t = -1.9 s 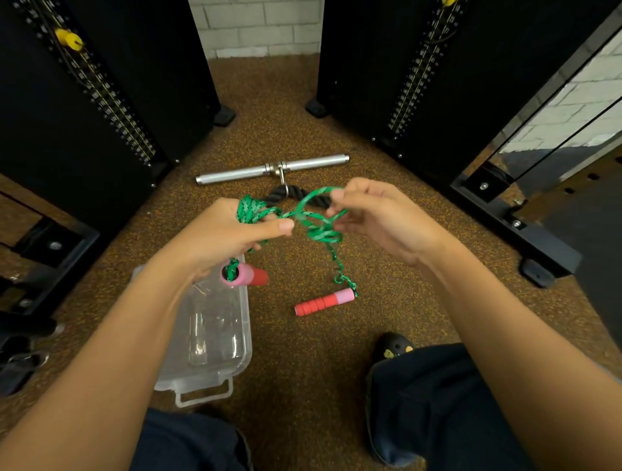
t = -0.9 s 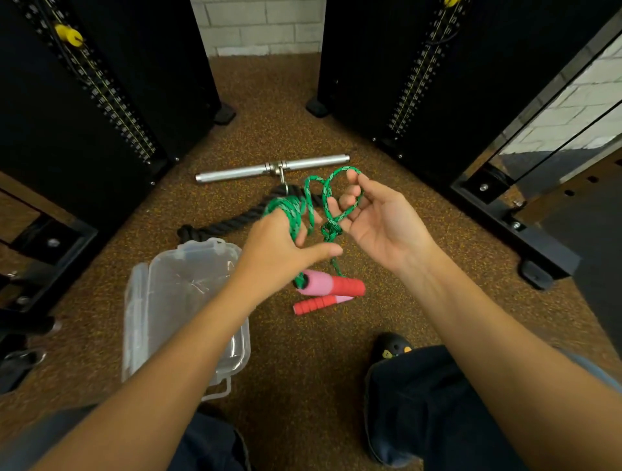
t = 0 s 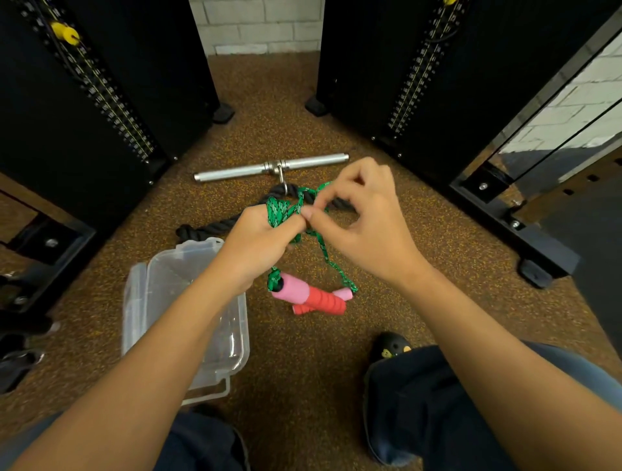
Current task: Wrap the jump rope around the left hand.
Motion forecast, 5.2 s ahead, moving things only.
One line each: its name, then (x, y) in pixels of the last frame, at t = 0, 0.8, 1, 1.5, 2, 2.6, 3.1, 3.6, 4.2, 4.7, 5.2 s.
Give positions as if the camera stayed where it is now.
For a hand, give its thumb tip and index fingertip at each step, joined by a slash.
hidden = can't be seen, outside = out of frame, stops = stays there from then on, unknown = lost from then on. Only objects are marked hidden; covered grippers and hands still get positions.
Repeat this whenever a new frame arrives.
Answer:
green jump rope with pink and red handles: (290, 210) (293, 222) (290, 219) (291, 227) (283, 217) (271, 217) (286, 224) (293, 209) (291, 230) (268, 225) (312, 248)
left hand: (305, 214)/(305, 237) (289, 211)/(294, 228) (285, 206)/(289, 225) (287, 213)/(285, 232) (266, 208)/(254, 229) (275, 201)/(253, 227) (285, 198)/(295, 215) (272, 202)/(265, 225) (303, 209)/(310, 240) (272, 188)/(295, 182) (318, 207)/(319, 245)
right hand: (307, 203)/(314, 203) (337, 219)/(342, 222) (333, 215)/(330, 209) (337, 225)/(326, 215) (332, 200)/(333, 203) (361, 199)/(365, 189) (312, 215)/(306, 206) (395, 194)/(392, 193) (304, 225)/(296, 230) (320, 220)/(323, 227) (317, 202)/(314, 208)

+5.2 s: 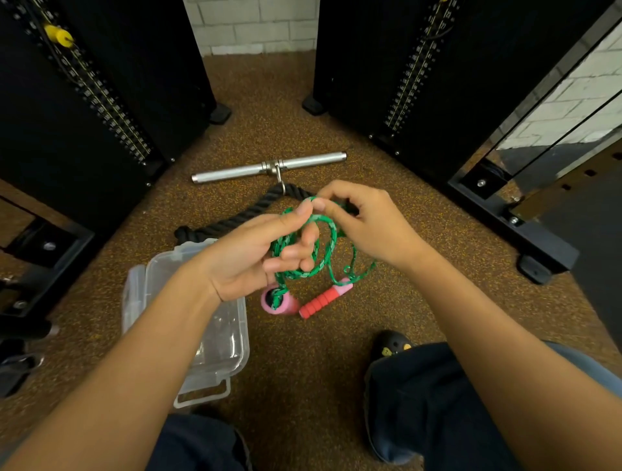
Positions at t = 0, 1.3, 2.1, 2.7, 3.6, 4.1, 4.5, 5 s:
green jump rope with pink and red handles: (309, 248) (284, 222) (289, 200) (290, 209) (280, 206) (271, 212) (278, 220) (265, 211)
left hand: (314, 206)/(315, 245) (324, 221)/(288, 265) (264, 191)/(266, 211) (274, 195)/(277, 202) (260, 196)/(248, 208) (292, 214)/(292, 194) (299, 224)/(259, 239) (239, 166)/(250, 183)
right hand: (313, 201)/(311, 208) (300, 235)/(305, 227) (331, 202)/(328, 201) (326, 229)/(326, 220) (317, 215)/(352, 209) (311, 244)/(307, 234) (315, 237)/(322, 230) (318, 221)/(343, 237)

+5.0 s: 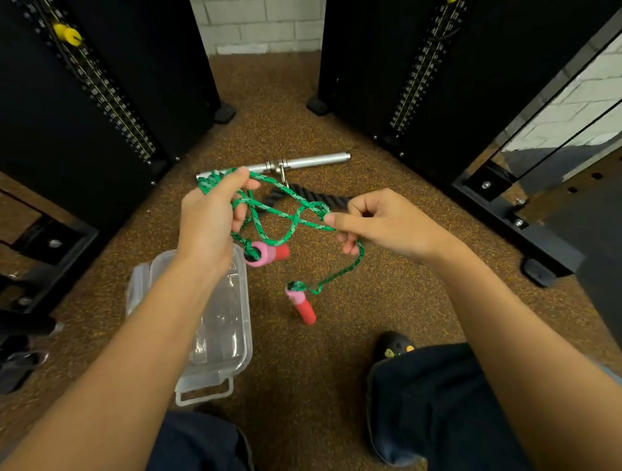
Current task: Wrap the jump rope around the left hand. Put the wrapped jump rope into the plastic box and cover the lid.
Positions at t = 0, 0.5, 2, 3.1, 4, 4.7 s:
green jump rope with pink and red handles: (272, 211) (273, 200) (270, 198) (294, 223) (327, 228) (310, 221)
left hand: (246, 166)/(258, 183) (289, 197)/(273, 165) (271, 172)/(275, 175) (313, 245)/(297, 214) (361, 254)/(325, 257) (332, 233)/(307, 255)
right hand: (325, 221)/(350, 237) (325, 221)/(322, 219) (323, 231)/(319, 223) (341, 156)/(333, 192) (354, 125)/(337, 133) (343, 203)/(325, 196)

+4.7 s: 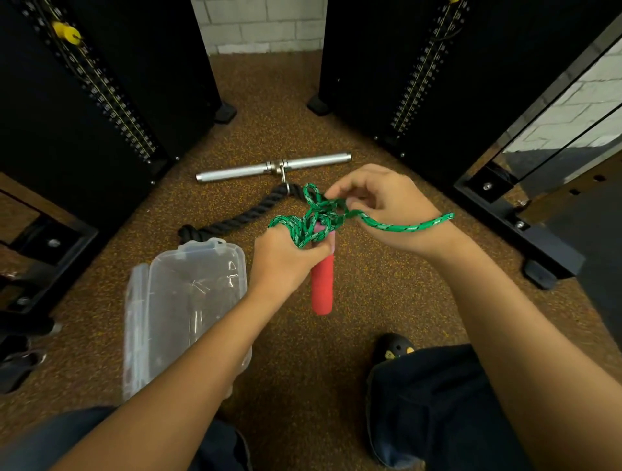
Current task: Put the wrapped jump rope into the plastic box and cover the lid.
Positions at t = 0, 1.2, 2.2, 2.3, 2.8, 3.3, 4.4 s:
green jump rope with pink and red handles: (311, 223) (310, 211) (290, 215) (289, 219) (278, 270) (263, 217) (268, 209)
left hand: (333, 235)/(308, 257) (302, 224)/(308, 227) (322, 232)/(318, 228) (326, 240)/(326, 227) (254, 250)/(247, 252) (275, 197)/(279, 205) (262, 161)/(302, 151)
right hand: (344, 205)/(325, 198) (358, 157)/(345, 175) (302, 241)/(300, 178) (303, 225)/(299, 198) (407, 165)/(393, 180) (323, 269)/(326, 234) (299, 228)/(310, 244)

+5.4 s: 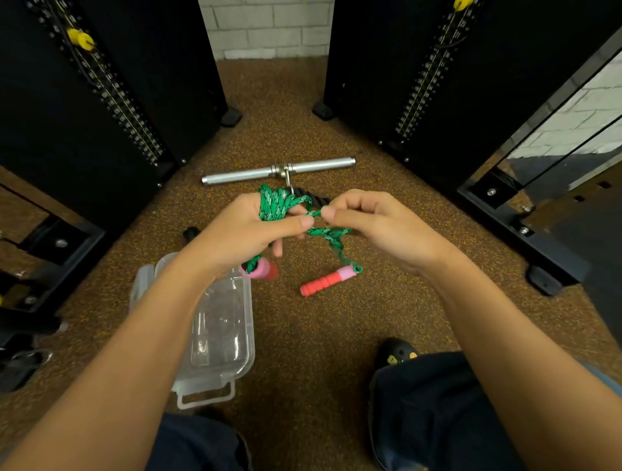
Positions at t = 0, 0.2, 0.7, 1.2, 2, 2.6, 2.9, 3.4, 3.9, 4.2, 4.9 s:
green jump rope with pink and red handles: (284, 206) (282, 198) (284, 202) (279, 203) (287, 216) (278, 221) (291, 224) (288, 214) (282, 229) (309, 224) (294, 205)
left hand: (314, 222)/(312, 221) (310, 215)/(304, 217) (299, 209)/(297, 218) (298, 208)/(296, 220) (316, 235)/(320, 225) (280, 184)/(284, 202) (297, 181)/(301, 202) (334, 211)/(317, 234) (294, 241)/(273, 243) (329, 244)/(329, 246) (315, 216)/(311, 227)
right hand: (319, 212)/(326, 228) (327, 201)/(335, 215) (327, 216)/(329, 216) (327, 214)/(309, 182) (314, 237)/(337, 255) (322, 219)/(316, 238) (313, 238)/(302, 238) (317, 221)/(317, 225) (352, 172)/(359, 196) (356, 167)/(320, 159) (318, 217)/(329, 217)

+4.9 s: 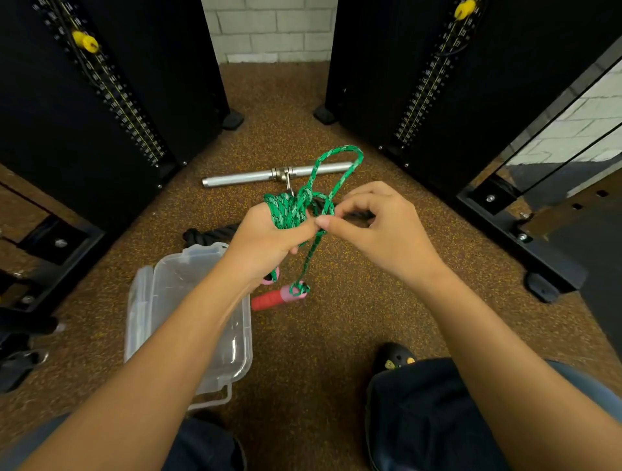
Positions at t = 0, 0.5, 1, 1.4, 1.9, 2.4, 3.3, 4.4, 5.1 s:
green jump rope with pink and red handles: (294, 209) (312, 234) (311, 231) (299, 223) (300, 227) (303, 225) (302, 220) stops
left hand: (315, 220)/(310, 231) (331, 257)/(337, 246) (333, 251)/(323, 250) (327, 239)/(320, 238) (319, 245)/(305, 252) (323, 245)/(320, 243) (346, 244)/(332, 229) (338, 249)/(320, 242) (333, 241)/(331, 226)
right hand: (318, 221)/(329, 222) (335, 180)/(340, 196) (372, 159)/(358, 170) (315, 213)/(319, 212) (345, 176)/(339, 184) (342, 186)/(342, 193) (348, 177)/(349, 184) (327, 235)/(317, 206) (328, 217)/(327, 206)

